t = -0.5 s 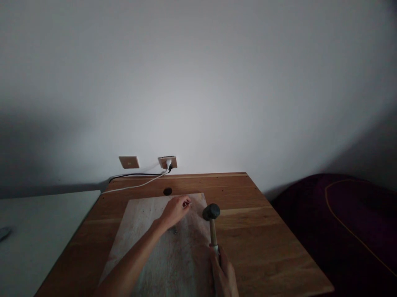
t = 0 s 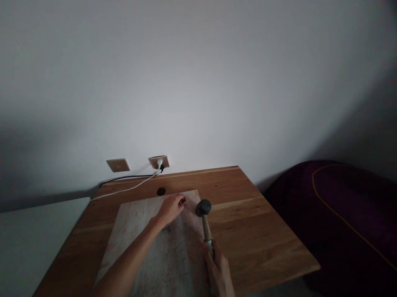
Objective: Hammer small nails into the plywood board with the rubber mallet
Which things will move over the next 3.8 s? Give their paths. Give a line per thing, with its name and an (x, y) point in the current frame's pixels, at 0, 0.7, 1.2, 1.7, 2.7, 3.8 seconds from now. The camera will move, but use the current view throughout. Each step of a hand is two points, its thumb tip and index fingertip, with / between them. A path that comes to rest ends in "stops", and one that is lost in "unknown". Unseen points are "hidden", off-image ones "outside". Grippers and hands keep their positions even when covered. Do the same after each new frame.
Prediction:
left hand: (182, 204)/(186, 204) (182, 204)/(186, 204) (182, 204)/(187, 203) (182, 205)/(187, 200) (165, 234)/(170, 223) (184, 223)/(186, 218)

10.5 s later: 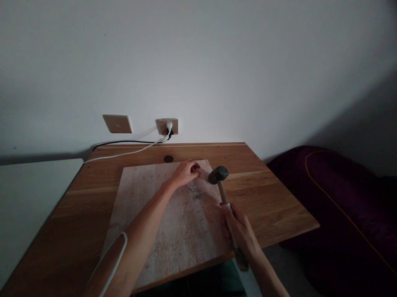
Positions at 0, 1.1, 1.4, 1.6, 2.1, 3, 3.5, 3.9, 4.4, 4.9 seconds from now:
rubber mallet with wooden handle: (224, 198) (219, 194) (219, 191) (218, 182) (218, 193) stops
small metal nail: hidden hidden hidden hidden hidden hidden (199, 185) (191, 163) (190, 167) (190, 168)
left hand: (197, 172)/(199, 170) (199, 170)/(198, 171) (198, 168)/(199, 170) (195, 159)/(197, 163) (195, 158)/(196, 166) (194, 186)/(197, 185) (198, 190)/(202, 190) (188, 165)/(192, 165) (188, 167)/(190, 167) (189, 169)/(190, 171)
right hand: (223, 205)/(224, 215) (219, 202)/(219, 211) (220, 196)/(220, 205) (217, 187)/(217, 196) (218, 197)/(216, 207) stops

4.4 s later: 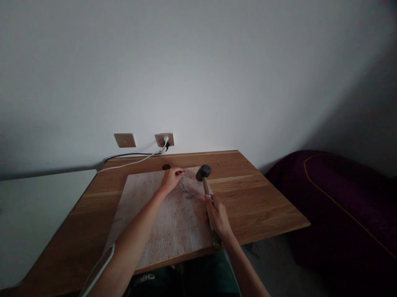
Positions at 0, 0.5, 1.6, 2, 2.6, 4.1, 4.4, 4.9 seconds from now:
rubber mallet with wooden handle: (207, 193) (207, 194) (207, 193) (208, 193) (208, 193) (194, 189) (201, 185) (193, 188)
left hand: (183, 173)/(184, 173) (183, 174)/(184, 176) (183, 176)/(184, 177) (183, 176)/(185, 174) (184, 176)/(184, 177) (186, 179)/(183, 171) (185, 177)/(183, 177) (188, 181)/(184, 167)
right hand: (207, 194)/(205, 204) (206, 194)/(205, 205) (206, 194)/(205, 205) (206, 194)/(205, 205) (206, 195)/(206, 206) (192, 189)/(195, 196) (198, 187)/(200, 195) (191, 189)/(193, 196)

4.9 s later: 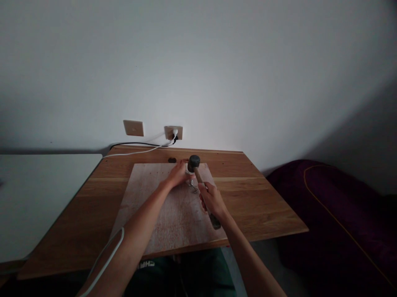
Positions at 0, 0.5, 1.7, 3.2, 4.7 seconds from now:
rubber mallet with wooden handle: (201, 183) (215, 193) (217, 195) (225, 202) (225, 202)
left hand: (193, 177)/(190, 162) (193, 173)/(190, 166) (187, 189)/(196, 181) (187, 178)/(192, 174) (189, 178)/(190, 177)
right hand: (199, 184)/(200, 191) (212, 195)/(214, 204) (214, 197)/(214, 204) (223, 205)/(222, 214) (223, 205)/(223, 215)

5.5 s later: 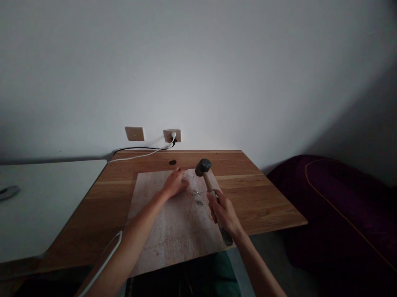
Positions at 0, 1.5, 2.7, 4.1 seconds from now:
rubber mallet with wooden handle: (210, 190) (207, 189) (209, 187) (201, 187)
right hand: (207, 193)/(208, 200) (203, 191)/(204, 197) (200, 183)/(206, 190) (197, 182)/(198, 190)

